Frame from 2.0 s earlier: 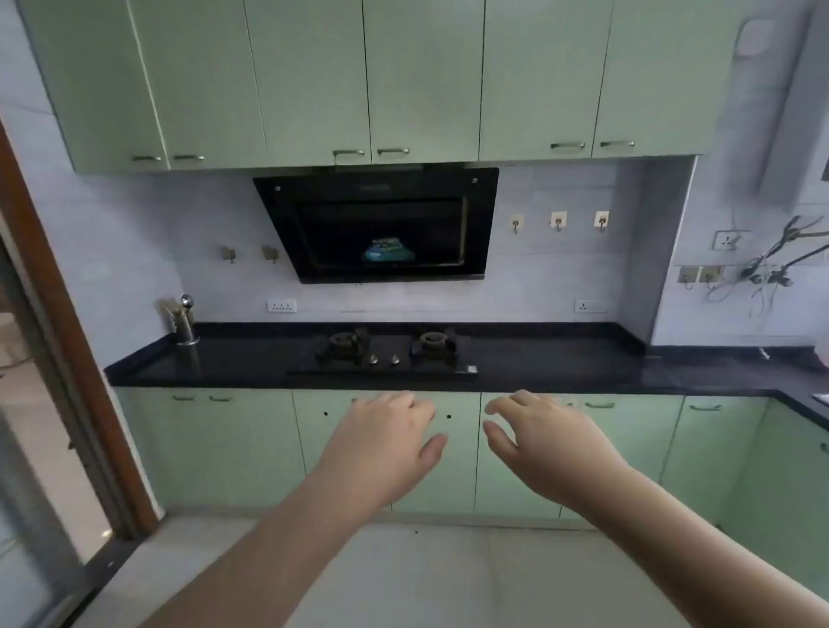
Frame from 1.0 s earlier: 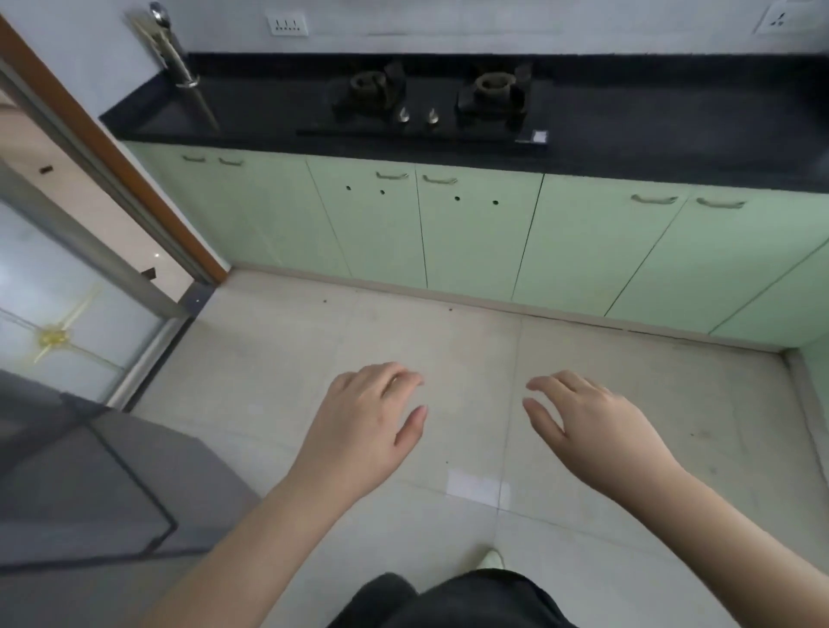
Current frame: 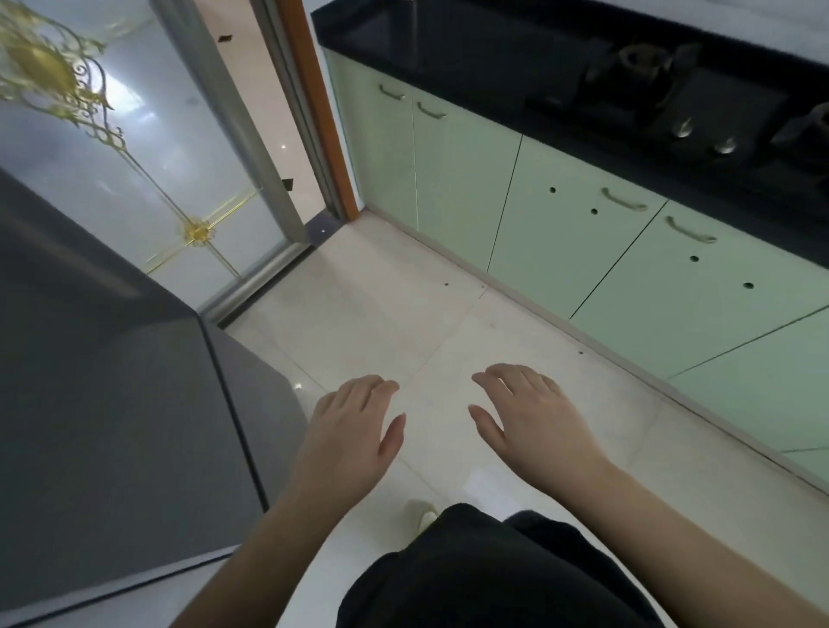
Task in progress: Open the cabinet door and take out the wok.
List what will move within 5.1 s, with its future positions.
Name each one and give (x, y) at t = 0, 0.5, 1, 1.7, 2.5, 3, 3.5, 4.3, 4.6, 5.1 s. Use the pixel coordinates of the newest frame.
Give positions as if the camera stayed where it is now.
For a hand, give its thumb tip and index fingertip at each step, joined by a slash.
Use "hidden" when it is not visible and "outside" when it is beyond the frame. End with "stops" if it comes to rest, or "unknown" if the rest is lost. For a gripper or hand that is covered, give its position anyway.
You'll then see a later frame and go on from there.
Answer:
pale green cabinet door: (382, 149) (382, 149) (382, 149) (382, 149) (382, 149) (382, 149) (380, 146) (341, 137) stops
pale green cabinet door: (460, 188) (460, 188) (460, 188) (460, 188) (460, 188) (460, 188) (466, 189) (467, 216) (469, 225) (481, 243)
left hand: (398, 416)/(390, 396) (448, 260)/(438, 260) (378, 178)/(370, 180) (315, 85)/(312, 74) (368, 91)/(377, 85) (373, 107)/(389, 98) (383, 110)/(399, 97) (328, 116)/(325, 124) (330, 107)/(320, 124) (332, 124)/(357, 114)
right hand: (480, 404)/(486, 387) (522, 250)/(526, 252) (439, 162)/(444, 168) (359, 84)/(369, 85) (386, 95)/(398, 92) (401, 107)/(421, 99) (405, 116)/(424, 109) (380, 149)/(408, 176) (392, 172)/(408, 189) (415, 205)/(425, 187)

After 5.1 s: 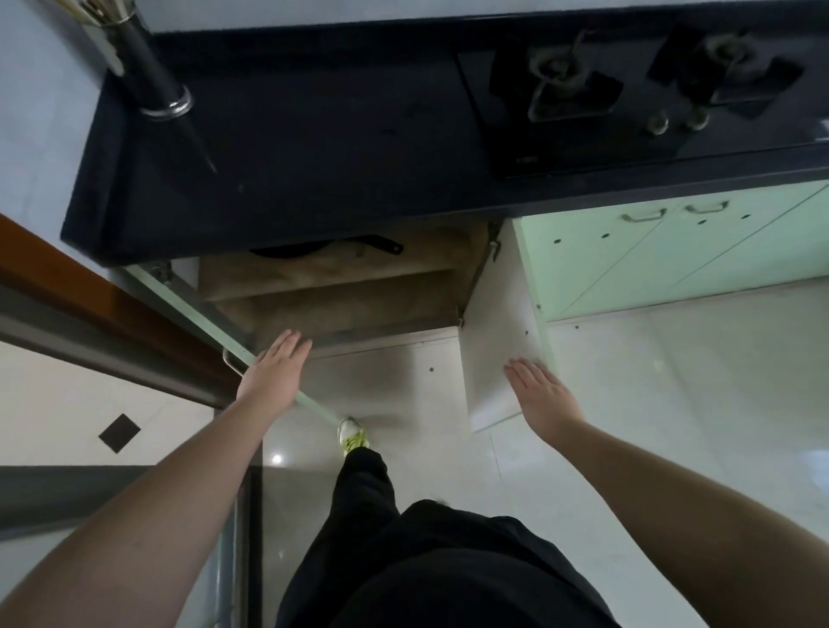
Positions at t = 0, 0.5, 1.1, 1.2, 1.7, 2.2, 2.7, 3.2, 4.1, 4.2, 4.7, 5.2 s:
pale green cabinet door: (227, 339) (209, 340) (186, 382) (181, 382) (170, 386) stops
pale green cabinet door: (503, 330) (516, 323) (530, 336) stops
black wok with long handle: (293, 249) (293, 249) (293, 249) (293, 249) (293, 249) (293, 249) (293, 249) (293, 249) (334, 253) (334, 256) (310, 259) (326, 272)
left hand: (284, 374)/(306, 331) (289, 389)/(281, 375) (142, 487)/(135, 465) (127, 487)/(123, 468) (203, 372)/(202, 360) (322, 318)/(317, 306) (343, 297)/(338, 284) (361, 278)/(354, 261) (322, 284)/(312, 276) (318, 284)/(309, 276) (320, 293)/(314, 294) (363, 304)/(365, 318)
right hand: (531, 393)/(509, 358) (497, 383)/(505, 352) (263, 417)/(270, 386) (245, 420)/(255, 391) (275, 371)/(286, 350) (375, 314)/(380, 299) (388, 297)/(394, 282) (397, 266)/(409, 249) (347, 275)/(356, 276) (343, 275)/(352, 276) (347, 300)/(353, 299) (356, 344)/(363, 344)

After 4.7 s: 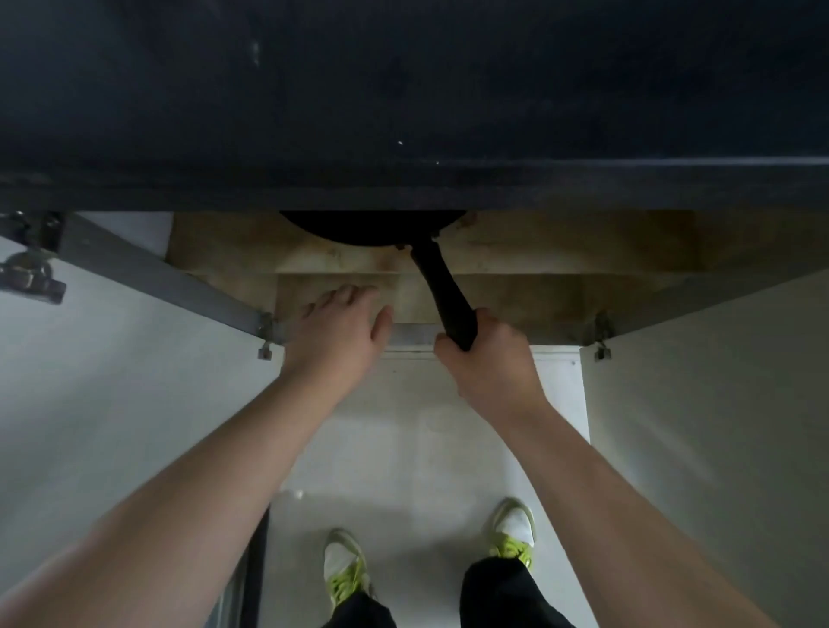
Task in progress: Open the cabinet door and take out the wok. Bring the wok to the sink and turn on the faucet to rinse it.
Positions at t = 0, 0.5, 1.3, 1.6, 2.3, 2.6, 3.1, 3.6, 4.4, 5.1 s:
black wok with long handle: (373, 225) (425, 250) (453, 272) (471, 345) hidden hidden hidden hidden hidden hidden
left hand: (385, 307)/(372, 299) (478, 351)/(472, 372) (477, 406)/(477, 409) (488, 505)/(490, 522) outside unknown
right hand: (443, 335)/(454, 331) (456, 452)/(470, 451) (457, 488)/(462, 499) outside unknown

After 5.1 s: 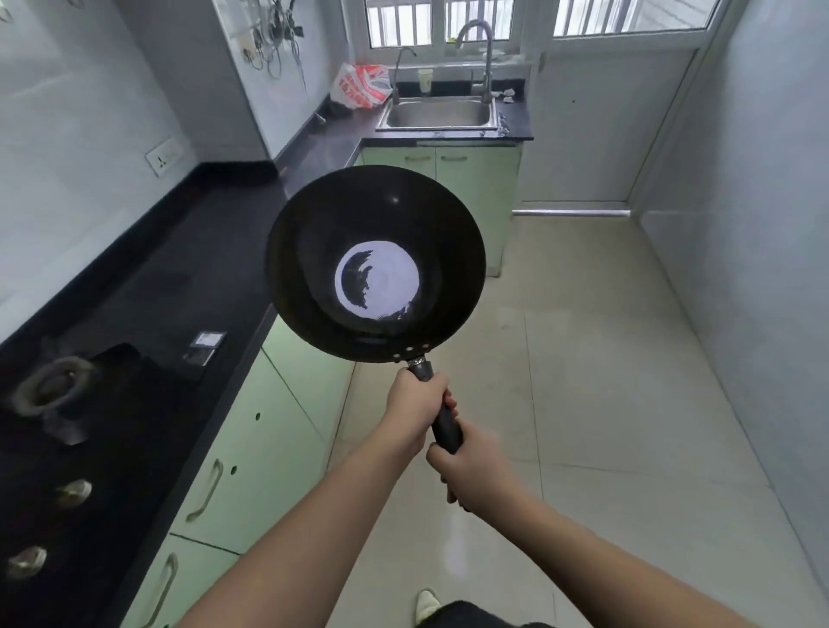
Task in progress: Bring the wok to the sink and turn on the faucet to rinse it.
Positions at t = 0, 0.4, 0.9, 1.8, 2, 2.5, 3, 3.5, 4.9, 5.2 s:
black wok with long handle: (376, 263) (420, 194) (442, 136) (416, 96) (435, 87) (425, 72) (418, 71) (438, 79) (448, 96) (446, 97)
left hand: (439, 386)/(442, 387) (455, 298)/(457, 298) (469, 214)/(472, 212) (438, 149)/(438, 147) (452, 137)/(452, 135) (445, 118)/(446, 113) (436, 110)/(435, 106) (453, 109)/(451, 110) (454, 116)/(448, 116) (456, 116)/(450, 117)
right hand: (440, 453)/(445, 454) (448, 333)/(451, 333) (467, 235)/(469, 235) (433, 155)/(434, 156) (447, 143)/(447, 145) (443, 120)/(445, 120) (431, 110)/(432, 108) (441, 106)/(442, 103) (446, 112)/(448, 117) (450, 112)/(454, 116)

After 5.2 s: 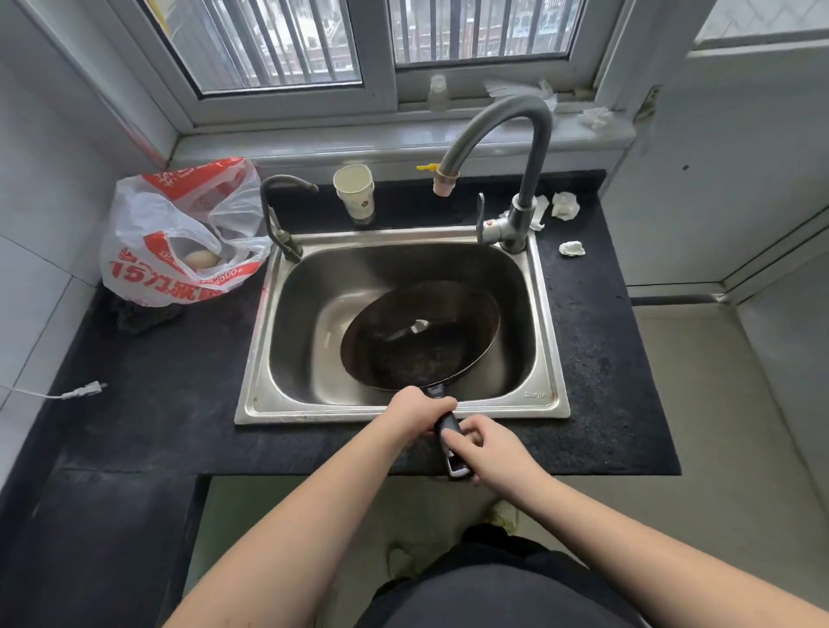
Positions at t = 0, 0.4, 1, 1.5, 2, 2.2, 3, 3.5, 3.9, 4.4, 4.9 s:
black wok with long handle: (421, 337) (408, 347) (424, 342) (440, 331) (444, 328) (441, 323) (438, 320) (424, 319) (445, 318) (444, 322) (429, 317)
left hand: (455, 402)/(440, 418) (459, 423)/(443, 428) (437, 435)/(437, 433) (437, 429)/(433, 433) (450, 446)/(441, 451) (450, 467)/(441, 468) (449, 472)/(442, 473) (457, 472)/(450, 470) (440, 466)/(433, 476) (441, 450)/(432, 474) (438, 453)/(433, 473)
right hand: (442, 434)/(454, 441) (476, 428)/(475, 421) (504, 356)/(501, 355) (507, 262)/(501, 254) (478, 195)/(486, 208) (476, 194)/(485, 208) (464, 209)/(474, 215) stops

